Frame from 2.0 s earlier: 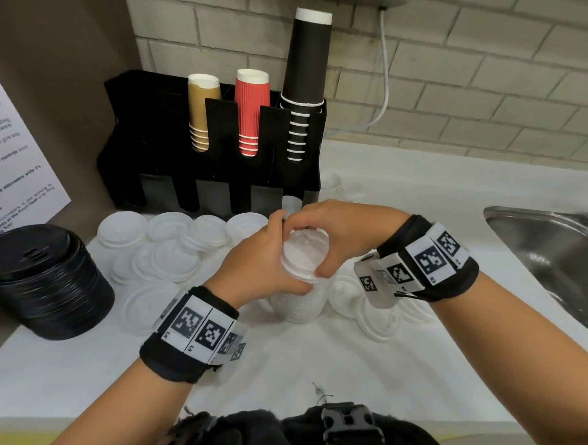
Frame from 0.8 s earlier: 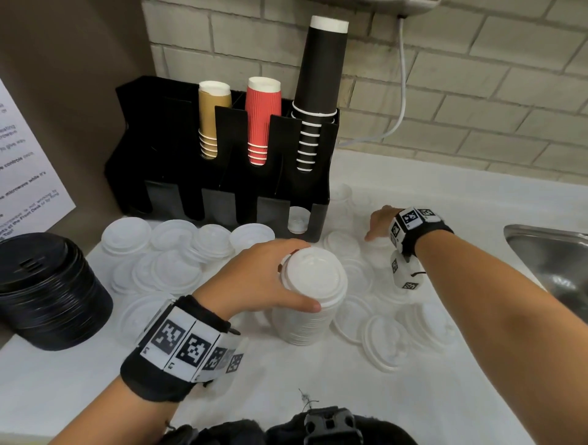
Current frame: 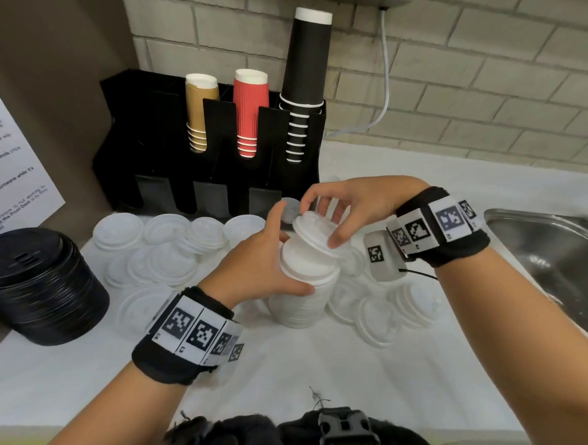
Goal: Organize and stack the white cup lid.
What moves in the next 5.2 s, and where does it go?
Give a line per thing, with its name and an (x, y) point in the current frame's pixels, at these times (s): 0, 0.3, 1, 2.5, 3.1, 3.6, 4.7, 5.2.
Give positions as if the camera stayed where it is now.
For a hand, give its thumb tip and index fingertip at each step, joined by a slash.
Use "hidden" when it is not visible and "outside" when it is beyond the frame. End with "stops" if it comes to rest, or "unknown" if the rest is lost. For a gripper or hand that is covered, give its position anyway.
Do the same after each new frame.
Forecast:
white cup lid: (320, 234) (308, 253) (300, 256) (310, 249) hidden hidden hidden hidden
white cup lid: hidden hidden hidden (348, 204) (313, 250) stops
left hand: (315, 290)/(288, 198) (312, 288)/(275, 191) (316, 297)/(302, 232) (315, 285)/(311, 235) (317, 290)/(286, 206) (316, 296)/(297, 227) (312, 293)/(315, 233) (312, 294)/(315, 232)
right hand: (326, 248)/(301, 217) (313, 269)/(288, 233) (308, 291)/(283, 242) (335, 195)/(330, 190) (313, 261)/(295, 232) (305, 279)/(287, 237) (368, 197)/(356, 192) (391, 184)/(372, 191)

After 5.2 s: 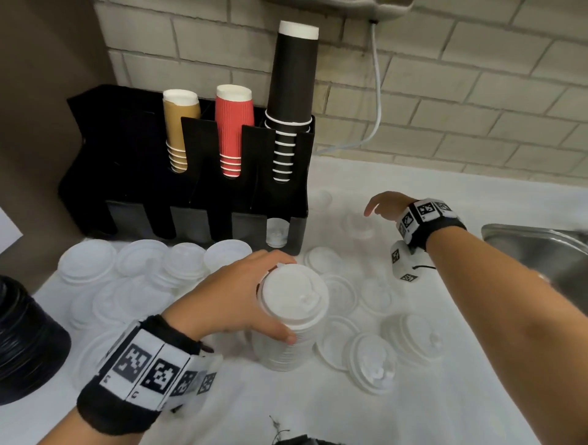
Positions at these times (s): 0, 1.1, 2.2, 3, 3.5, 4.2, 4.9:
tall stack of white lids: (288, 317) (282, 316) (193, 248) outside outside outside (6, 162)
white cup lid: (87, 261) (87, 261) (87, 261) (87, 261) (86, 266) (170, 272) hidden
left hand: (296, 343)/(301, 268) (273, 283)/(271, 301) (150, 221)/(201, 222) outside outside outside outside/(26, 134)
right hand: (385, 204)/(365, 211) (291, 290)/(299, 287) (185, 217)/(205, 217) (133, 367)/(97, 322) (84, 290)/(72, 252) (180, 283)/(151, 272) (132, 250)/(123, 202)

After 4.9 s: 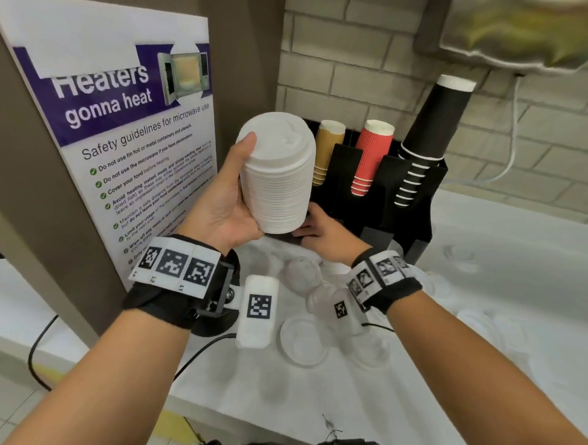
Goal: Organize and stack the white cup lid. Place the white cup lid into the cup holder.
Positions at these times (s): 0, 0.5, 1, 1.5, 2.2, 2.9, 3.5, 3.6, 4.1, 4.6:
tall stack of white lids: (277, 172) (299, 194) (257, 245) (253, 248) (248, 243) (237, 235) stops
short stack of small white lids: (393, 252) (393, 252) (393, 252) (393, 252) (393, 252) (393, 248) (393, 243) (393, 243) (366, 228) (338, 242)
left hand: (263, 140)/(284, 155) (284, 155)/(270, 129) (280, 194)/(257, 218) (277, 204)/(260, 224) (273, 205)/(256, 225) (335, 201)/(347, 202) (335, 217)/(347, 215) (341, 219)/(352, 216) (362, 221)/(358, 203) (338, 235)/(332, 222)
right hand: (298, 244)/(293, 206) (310, 228)/(310, 192) (263, 269)/(269, 240) (251, 275)/(264, 244) (244, 273)/(260, 234) (392, 207)/(393, 205) (387, 232)/(391, 227) (391, 230)/(394, 223) (378, 226)/(372, 201) (322, 271)/(342, 216)

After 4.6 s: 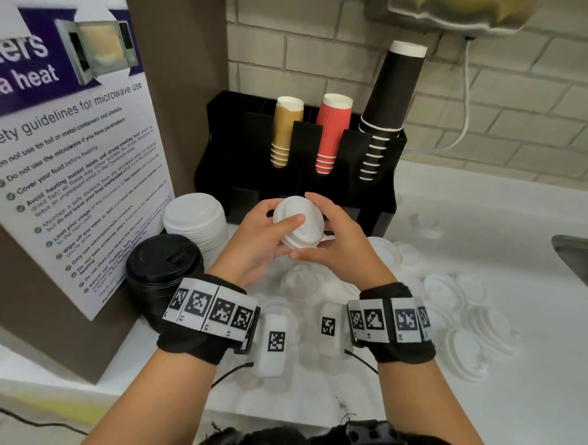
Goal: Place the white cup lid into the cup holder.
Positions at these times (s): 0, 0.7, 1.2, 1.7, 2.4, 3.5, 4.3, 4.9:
short stack of small white lids: (299, 222) (252, 212) (261, 215) (277, 229) (272, 227) (289, 229) (268, 223) (249, 215)
white cup lid: (275, 256) (275, 256) hidden hidden hidden hidden hidden (271, 243)
left hand: (300, 216)/(294, 202) (258, 214)/(253, 179) (271, 227)/(274, 188) (282, 192)/(298, 197) (282, 207)/(280, 197) (281, 191)/(292, 195) (279, 196)/(277, 192) (254, 188)/(252, 182)
right hand: (287, 253)/(304, 196) (268, 318)/(257, 303) (302, 228)/(309, 228) (279, 248)/(285, 198) (278, 241)/(285, 211) (286, 238)/(295, 203) (288, 210)/(280, 192) (261, 249)/(260, 224)

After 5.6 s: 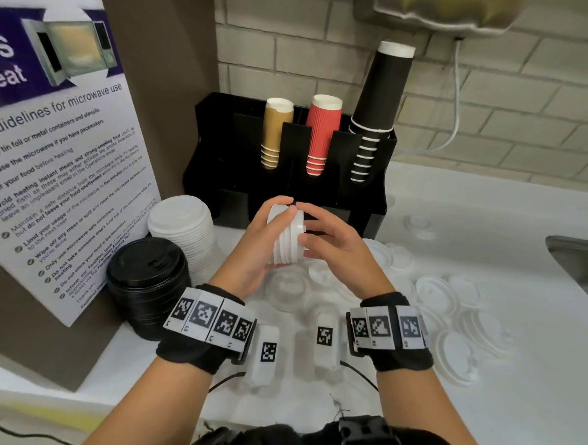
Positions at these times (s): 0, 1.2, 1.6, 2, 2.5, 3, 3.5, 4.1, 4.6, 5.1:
short stack of small white lids: (285, 234) (252, 229) (262, 241) (280, 241) (269, 233) (251, 224) (284, 239) (280, 244) (264, 238) (292, 244)
white cup lid: (288, 288) (279, 291) (307, 248) (293, 242) hidden hidden hidden hidden hidden hidden
white cup lid: hidden hidden (286, 286) (286, 286) (286, 286) (274, 283) (302, 235) (295, 245) hidden hidden
white cup lid: hidden hidden hidden hidden hidden hidden hidden (330, 319) (330, 319) (336, 305)
left hand: (292, 206)/(298, 196) (268, 211)/(256, 199) (276, 216)/(271, 210) (290, 215)/(292, 210) (285, 212)/(278, 204) (264, 201)/(255, 193) (295, 212)/(293, 208) (292, 219)/(289, 214) (276, 217)/(267, 210) (304, 221)/(296, 211)
right hand: (298, 236)/(295, 203) (283, 308)/(265, 274) (308, 235)/(306, 215) (294, 255)/(291, 217) (290, 230)/(284, 211) (281, 297)/(266, 267) (305, 237)/(301, 209) (293, 252)/(294, 221) (318, 307)/(310, 275) (333, 320)/(324, 281)

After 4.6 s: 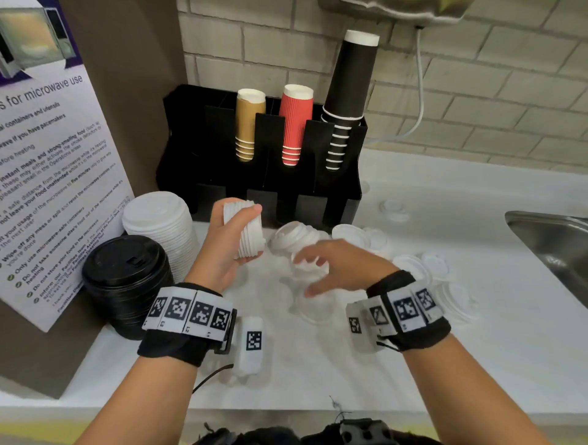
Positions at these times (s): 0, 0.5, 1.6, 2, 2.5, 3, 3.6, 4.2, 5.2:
short stack of small white lids: (244, 228) (272, 233) (265, 230) (239, 215) (236, 219) (266, 219) (277, 228) (252, 217) (273, 223)
white cup lid: (315, 305) (319, 286) (281, 229) hidden hidden hidden hidden hidden hidden
white cup lid: (288, 237) (288, 237) (285, 235) (284, 235) (280, 204) (285, 219) (296, 228) hidden hidden
white cup lid: hidden hidden hidden hidden hidden hidden hidden (295, 238) (294, 224)
left hand: (255, 207)/(245, 200) (282, 209)/(274, 200) (284, 211)/(269, 201) (248, 195)/(235, 186) (245, 199)/(234, 189) (273, 199)/(264, 188) (291, 209)/(280, 197) (264, 203)/(251, 188) (286, 209)/(270, 192)
right hand: (301, 291)/(292, 261) (317, 302)/(306, 266) (283, 234)/(282, 204) (275, 242)/(287, 214) (277, 202)/(282, 193) (285, 221)/(282, 198) (294, 228)/(293, 199) (286, 242)/(301, 222) (297, 226)/(291, 213)

